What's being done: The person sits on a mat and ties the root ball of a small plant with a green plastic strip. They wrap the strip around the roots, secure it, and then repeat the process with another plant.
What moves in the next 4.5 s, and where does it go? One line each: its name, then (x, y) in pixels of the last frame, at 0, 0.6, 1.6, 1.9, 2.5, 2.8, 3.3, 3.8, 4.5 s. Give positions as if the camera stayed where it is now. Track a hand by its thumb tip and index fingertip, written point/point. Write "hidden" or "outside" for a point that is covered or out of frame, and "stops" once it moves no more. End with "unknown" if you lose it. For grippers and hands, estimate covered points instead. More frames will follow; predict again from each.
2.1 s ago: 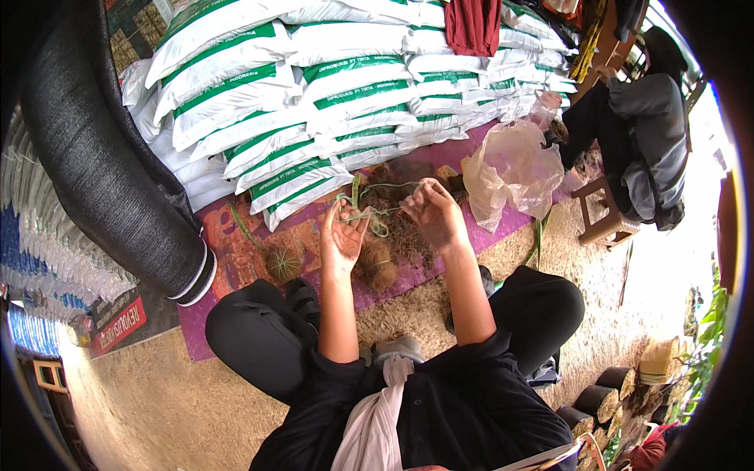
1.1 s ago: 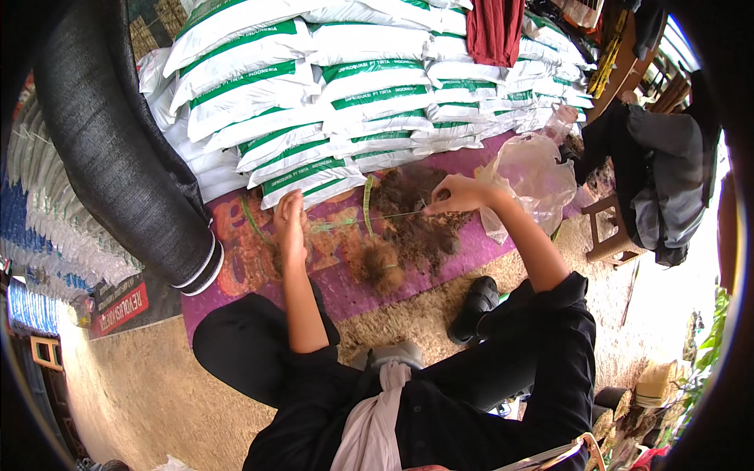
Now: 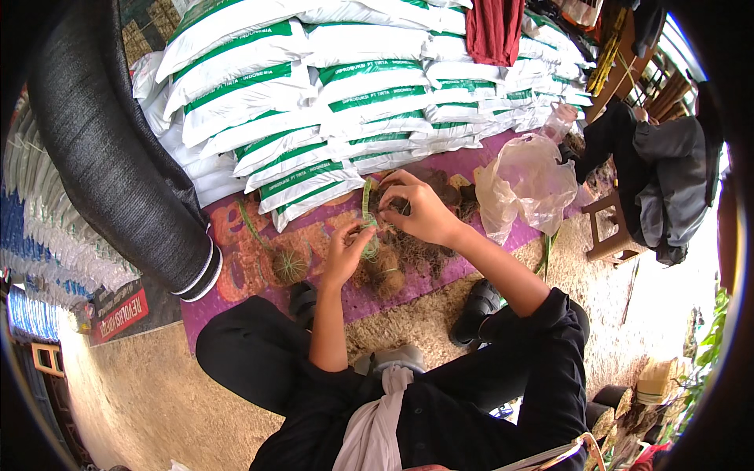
thin green plastic string: (370, 226) (383, 230) (380, 225) (358, 211) (384, 222) (386, 226) (389, 209) (387, 228) (385, 223)
left hand: (370, 227)/(367, 223) (379, 232)/(380, 233) (366, 219)/(366, 218) (349, 215)/(349, 217) (384, 225)/(382, 222) (393, 231)/(389, 226) (374, 225)/(373, 223) (384, 232)/(383, 227) (374, 222)/(370, 214)
right hand: (389, 214)/(387, 203) (397, 183)/(400, 179) (403, 221)/(402, 215) (439, 197)/(436, 189) (409, 214)/(407, 204) (399, 223)/(398, 215) (413, 190)/(412, 187) (400, 227)/(397, 218) (401, 206)/(403, 193)

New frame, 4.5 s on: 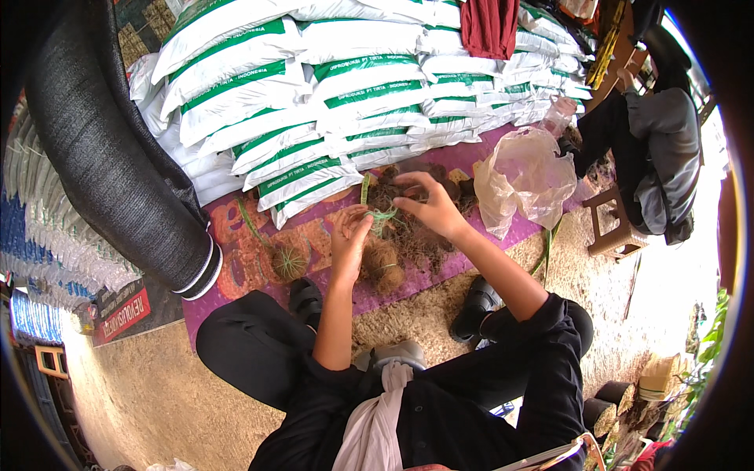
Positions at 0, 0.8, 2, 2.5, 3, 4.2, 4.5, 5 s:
thin green plastic string: (381, 218) (377, 217) (252, 210) hidden hidden (345, 105) (400, 121) (398, 138)
left hand: (369, 217)/(366, 209) (369, 217)/(371, 212) (231, 215)/(232, 211) (229, 172)/(227, 166) (292, 187)/(282, 167) (288, 130)/(295, 128) (294, 140)/(302, 141) (322, 157)/(302, 129)
right hand: (396, 201)/(398, 187) (391, 212)/(391, 212) (498, 138)/(500, 134) (559, 130)/(560, 126) (449, 92)/(447, 90) (428, 82)/(421, 78) (523, 103)/(525, 104) (493, 131)/(488, 124)

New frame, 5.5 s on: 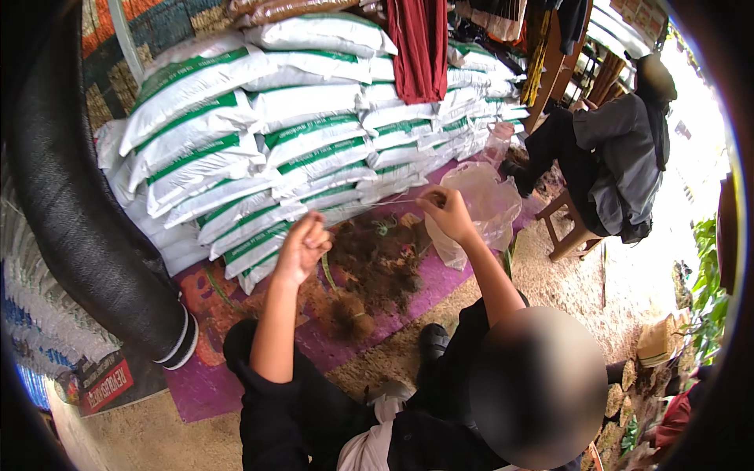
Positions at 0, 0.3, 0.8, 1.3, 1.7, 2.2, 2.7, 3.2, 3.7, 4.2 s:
thin green plastic string: (371, 206) (363, 230) (369, 236) (353, 246) (343, 242) (336, 251) (322, 279) (312, 288) (302, 296) (293, 305)
small tangle of green string: (384, 226) (384, 226) (384, 226) (384, 226) (384, 236) (387, 236) (279, 241) hidden hidden hidden
left hand: (309, 211)/(320, 223) (284, 238)/(293, 252) (250, 236)/(255, 246) (307, 250)/(305, 256) (314, 268)/(311, 274) (306, 272)/(303, 277) (306, 291)/(303, 297) (298, 295)/(295, 297) (283, 310)/(282, 313) (280, 313)/(277, 318)
right hand: (421, 199)/(424, 197) (455, 219)/(455, 214) (493, 232)/(493, 230) (399, 228)/(400, 225) (393, 248)/(394, 242) (393, 245)/(393, 241) (289, 245)/(275, 240) (185, 272)/(175, 272) (227, 301)/(230, 300) (235, 283)/(235, 284)

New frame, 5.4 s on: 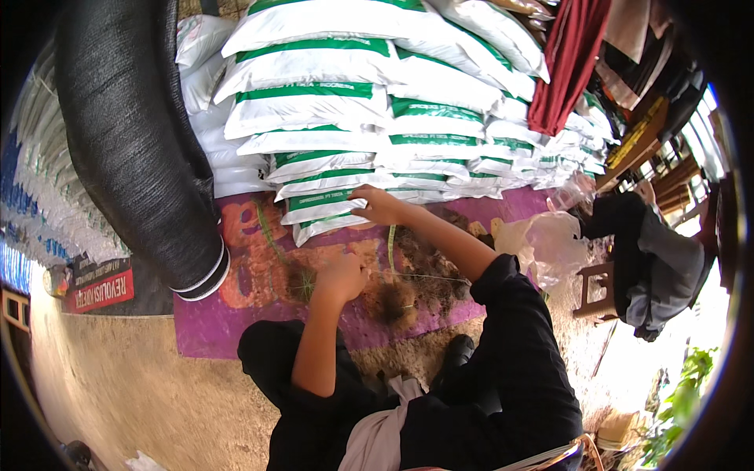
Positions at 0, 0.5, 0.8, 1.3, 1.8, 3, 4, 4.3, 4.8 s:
thin green plastic string: (406, 276) (401, 277) (407, 275) (442, 258) (474, 273) (530, 280) (510, 252) (500, 245) (457, 331)
plant with fiber-wrapped root ball: (394, 301) (394, 301) (394, 301) (394, 301) (394, 301) (396, 299) (430, 281) (456, 261) (427, 242)
left hand: (365, 269)/(358, 274) (375, 271)/(369, 273) (363, 262)/(357, 263) (392, 256)/(386, 259) (478, 288)/(471, 287) (404, 299)/(373, 301) (427, 289)/(416, 279) (449, 270)/(436, 235) (431, 236)/(418, 218)
right hand: (362, 211)/(349, 191) (343, 221)/(333, 194) (368, 250)/(363, 254) (501, 266)/(502, 260) (482, 275)/(470, 273) (530, 284)/(532, 282) (521, 235)/(521, 233) (509, 234)/(509, 231) (465, 330)/(459, 327)

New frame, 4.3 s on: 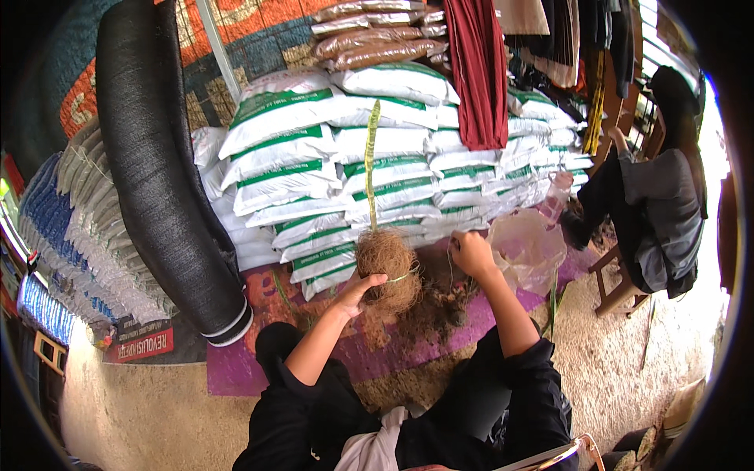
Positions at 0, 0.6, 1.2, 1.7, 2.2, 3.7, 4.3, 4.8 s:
thin green plastic string: (450, 257) (417, 338) (373, 268) (378, 270) (380, 259) (400, 289) stops
plant with fiber-wrapped root ball: (388, 270) (378, 266) (374, 260) (375, 260) (386, 268) (394, 257) stops
left hand: (381, 277)/(383, 260) (374, 259)/(375, 254) (369, 261)/(375, 256) (385, 272)/(375, 252) (392, 282)/(385, 258) (388, 265)/(390, 254) (393, 263)/(392, 252) (395, 262)/(392, 249)
right hand: (454, 245)/(455, 243) (424, 334)/(419, 333) (382, 268)/(381, 263) (381, 263)/(381, 258) (390, 236)/(388, 231) (408, 296)/(407, 292) (405, 310)/(405, 312) (407, 299)/(408, 301)

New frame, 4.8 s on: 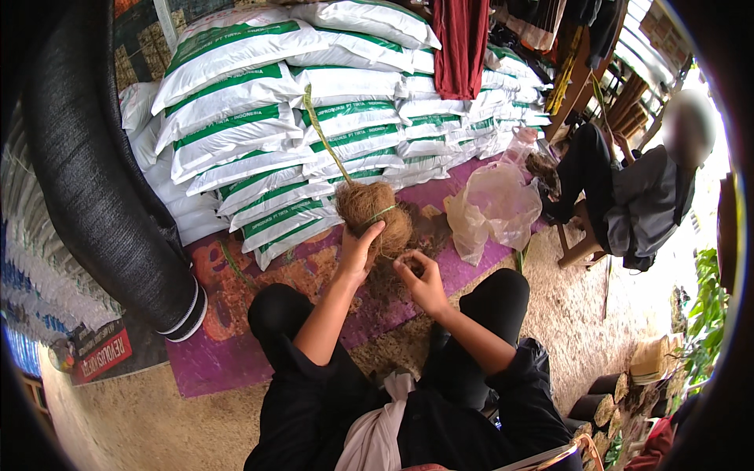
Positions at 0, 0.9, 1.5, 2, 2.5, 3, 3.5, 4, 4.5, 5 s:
thin green plastic string: (390, 258) (380, 265) (381, 274) (389, 240) (397, 226) (395, 222) (392, 230) (391, 232) (385, 240) (399, 238)
left hand: (381, 223)/(371, 207) (380, 221)/(364, 206) (382, 223)/(368, 205) (393, 234)/(370, 212) (391, 234)/(368, 220) (392, 235)/(366, 215) (397, 238)/(363, 213) (371, 228)/(365, 225) (381, 228)/(373, 222) (375, 223)/(367, 218)
right hand: (397, 265)/(398, 266) (389, 274)/(387, 268) (398, 299)/(389, 294) (410, 244)/(400, 238) (410, 217)/(403, 211) (410, 210)/(408, 202) (400, 222)/(404, 214) (399, 232)/(402, 228) (390, 244)/(395, 236) (423, 271)/(425, 266)

